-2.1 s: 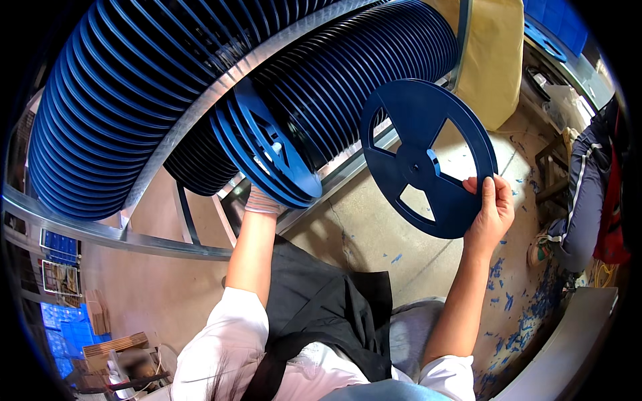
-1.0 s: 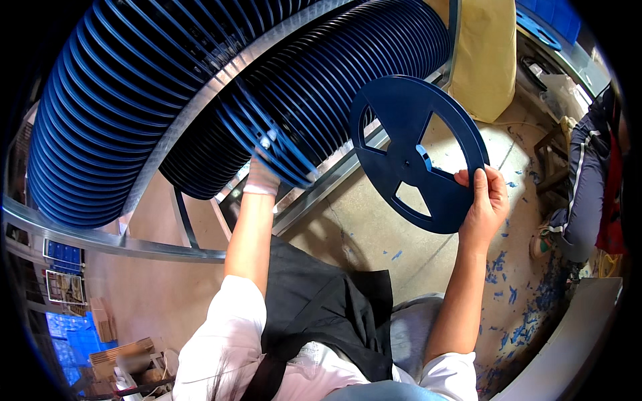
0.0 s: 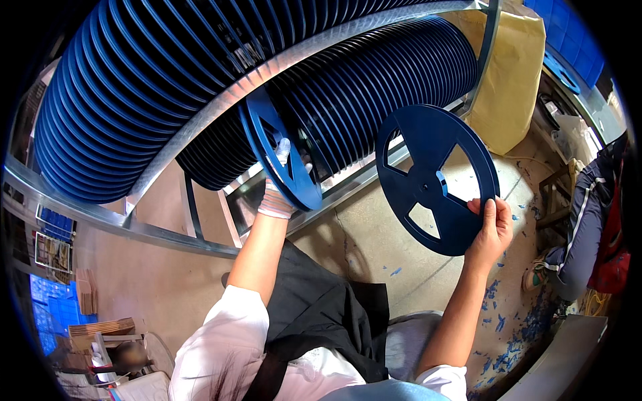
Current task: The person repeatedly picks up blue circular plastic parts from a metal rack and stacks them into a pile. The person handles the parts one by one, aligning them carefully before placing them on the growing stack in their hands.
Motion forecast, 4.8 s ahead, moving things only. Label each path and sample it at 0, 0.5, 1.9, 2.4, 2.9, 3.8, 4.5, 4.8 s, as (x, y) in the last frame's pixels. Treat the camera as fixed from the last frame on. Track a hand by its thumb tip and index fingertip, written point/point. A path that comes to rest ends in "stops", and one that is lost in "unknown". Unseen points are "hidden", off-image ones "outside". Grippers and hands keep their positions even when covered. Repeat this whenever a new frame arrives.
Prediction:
small bunch of blue reels: (280, 150) (289, 137) hidden hidden hidden hidden hidden hidden
blue plastic reel: (435, 180) (436, 180) (398, 175) (291, 191) (276, 159) (305, 134) (309, 131) (311, 134)
left hand: (284, 141)/(293, 147) (288, 120)/(304, 124) (260, 171)/(261, 160) (312, 198)/(318, 191) (289, 154)/(293, 151) (299, 131)/(309, 129) (313, 135)/(311, 128) (315, 137)/(306, 126)
right hand: (491, 200)/(487, 196) (492, 199)/(489, 194) (492, 187)/(487, 188) (310, 263)/(310, 244) (302, 269)/(291, 265) (321, 273)/(312, 266) (328, 268)/(317, 260) (330, 266)/(319, 258)

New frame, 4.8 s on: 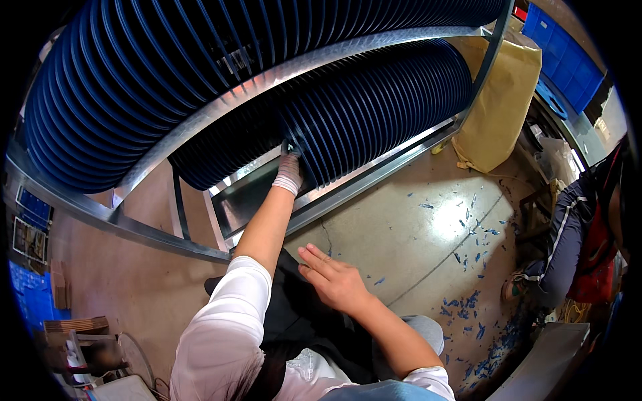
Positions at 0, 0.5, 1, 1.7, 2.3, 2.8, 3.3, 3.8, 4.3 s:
left hand: (302, 145)/(293, 134) (293, 145)/(297, 139) (302, 134)/(313, 140) (292, 130)/(310, 135) (292, 133)/(305, 137) (279, 145)/(283, 137) (356, 217)/(353, 192) (383, 256)/(391, 227) (379, 260)/(384, 232)
right hand: (316, 275)/(306, 267) (311, 276)/(301, 268) (315, 273)/(306, 266) (315, 272)/(305, 268) (320, 272)/(310, 265) (349, 252)/(352, 245) unknown

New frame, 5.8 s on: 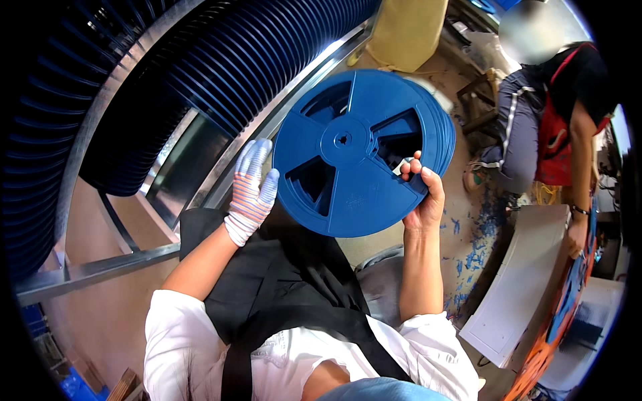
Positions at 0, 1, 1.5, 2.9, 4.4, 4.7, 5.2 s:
stack of blue reels: (361, 150) (438, 172) (431, 161) (400, 168) (393, 175) stops
small bunch of blue reels: hidden (285, 149) (275, 153) (322, 162) (237, 213) (212, 253) (170, 163)
left hand: (277, 171)/(268, 143) (288, 178)/(310, 153) (261, 166)/(302, 152) (339, 189)/(347, 164) (242, 260)/(264, 208) (233, 273)/(230, 233) (187, 159)/(188, 148)
right hand: (423, 171)/(416, 152) (467, 177)/(451, 160) (492, 189)/(477, 169) (401, 194)/(390, 176) (426, 146)/(412, 143) (425, 144)/(412, 144) (423, 149)/(406, 147)

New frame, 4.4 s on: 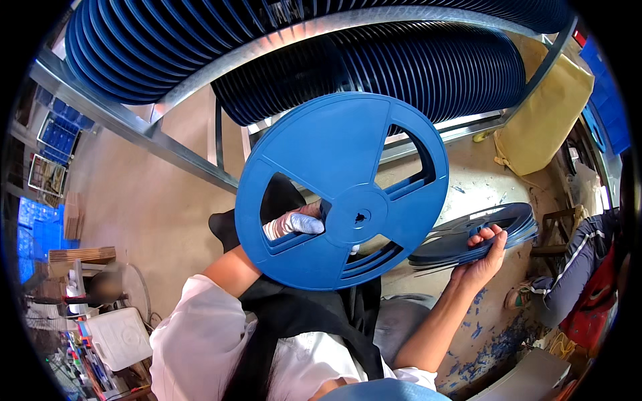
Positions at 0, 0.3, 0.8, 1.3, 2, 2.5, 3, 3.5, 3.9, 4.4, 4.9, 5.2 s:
stack of blue reels: (473, 238) (473, 238) (469, 239) (470, 239) (466, 236) (471, 226) (471, 230) (470, 229) (471, 231) (471, 234) (481, 242) (509, 266)
small bunch of blue reels: (342, 190) (299, 206) (310, 118) (326, 100) (316, 98) (335, 97) (340, 100) hidden hidden hidden hidden hidden
blue plastic reel: hidden hidden hidden hidden hidden hidden hidden (337, 97) (344, 101) (344, 106) (411, 149) (452, 197)
left hand: (321, 227)/(362, 203) (307, 232)/(321, 203) (326, 125)/(331, 118) (322, 89)/(333, 93) (309, 95)/(317, 87) (326, 95)/(343, 103) (335, 97)/(347, 106) (331, 65)/(335, 48) (346, 74)/(350, 70) (339, 82)/(340, 83) (386, 116)/(399, 117) (442, 132)/(453, 129)
right hand: (506, 233)/(496, 226) (506, 232)/(496, 227) (503, 234)/(491, 226) (500, 232)/(490, 229) (496, 232)/(484, 226) (505, 242)/(489, 230) (499, 240)/(484, 230) (496, 234)/(483, 226) (498, 235)/(485, 228) (499, 235)/(485, 228) (507, 243)/(494, 236) (520, 262)/(513, 259)

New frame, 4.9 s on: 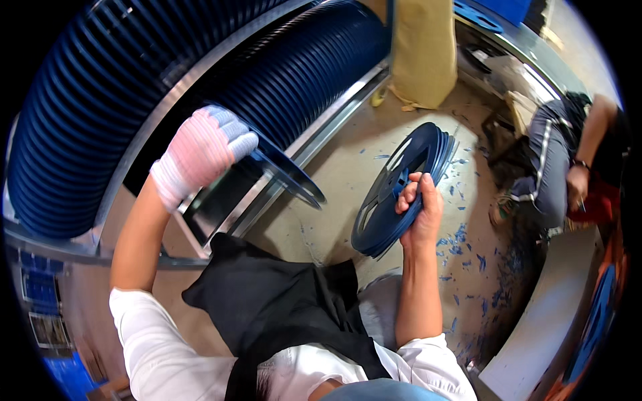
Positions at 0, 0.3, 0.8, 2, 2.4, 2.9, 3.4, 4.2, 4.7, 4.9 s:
stack of blue reels: (403, 190) (450, 193) (451, 208) (414, 175) (358, 169) (353, 175) (365, 183) (405, 196) (394, 198) (392, 200)
blue plastic reel: (273, 158) (343, 171) (375, 135) (493, 23) stops
blue plastic reel: hidden hidden hidden hidden hidden hidden hidden (261, 208) (240, 212) (223, 224)
left hand: (235, 147)/(246, 141) (285, 128)/(294, 118) (310, 132)/(310, 125) (307, 173)/(309, 163) (331, 196)/(324, 175) (349, 219)/(319, 185) (365, 211)/(336, 185) (237, 236)/(284, 217) (223, 240)/(261, 209) (218, 248)/(250, 217)
right hand: (429, 174)/(415, 177) (457, 181)/(450, 184) (456, 200)/(449, 204) (502, 204)/(479, 199) (450, 184)/(418, 181) (456, 188)/(427, 189) (383, 232)/(367, 218) (432, 177)/(416, 176) (417, 177)/(401, 179) (414, 178)/(399, 182)

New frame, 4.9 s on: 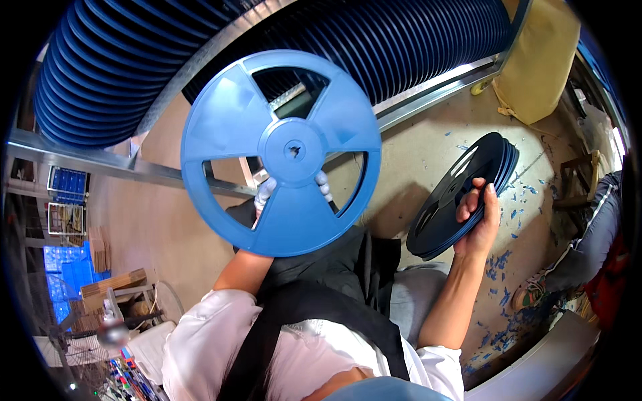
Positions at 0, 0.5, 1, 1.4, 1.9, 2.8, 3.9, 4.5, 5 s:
stack of blue reels: (462, 196) (464, 195) (463, 195) (461, 195) (462, 196) (455, 195) (469, 170) (467, 163) (469, 165)
blue plastic reel: (282, 152) (270, 142) (266, 144) (332, 95) (331, 83) (307, 85) (316, 87) stops
left hand: (269, 177)/(314, 155) (274, 171)/(309, 144) (279, 171)/(308, 150) (351, 120)/(338, 99) (330, 97)/(324, 86) (285, 100)/(294, 111) (305, 83)/(330, 78) (292, 79)/(313, 81) (313, 56)/(318, 45)
right hand: (493, 185)/(476, 181) (490, 183)/(475, 180) (489, 182)/(474, 180) (487, 182)/(474, 180) (486, 181)/(471, 180) (481, 180)/(466, 179) (492, 186)/(485, 183) (487, 185)/(483, 180) (486, 182)/(481, 178)

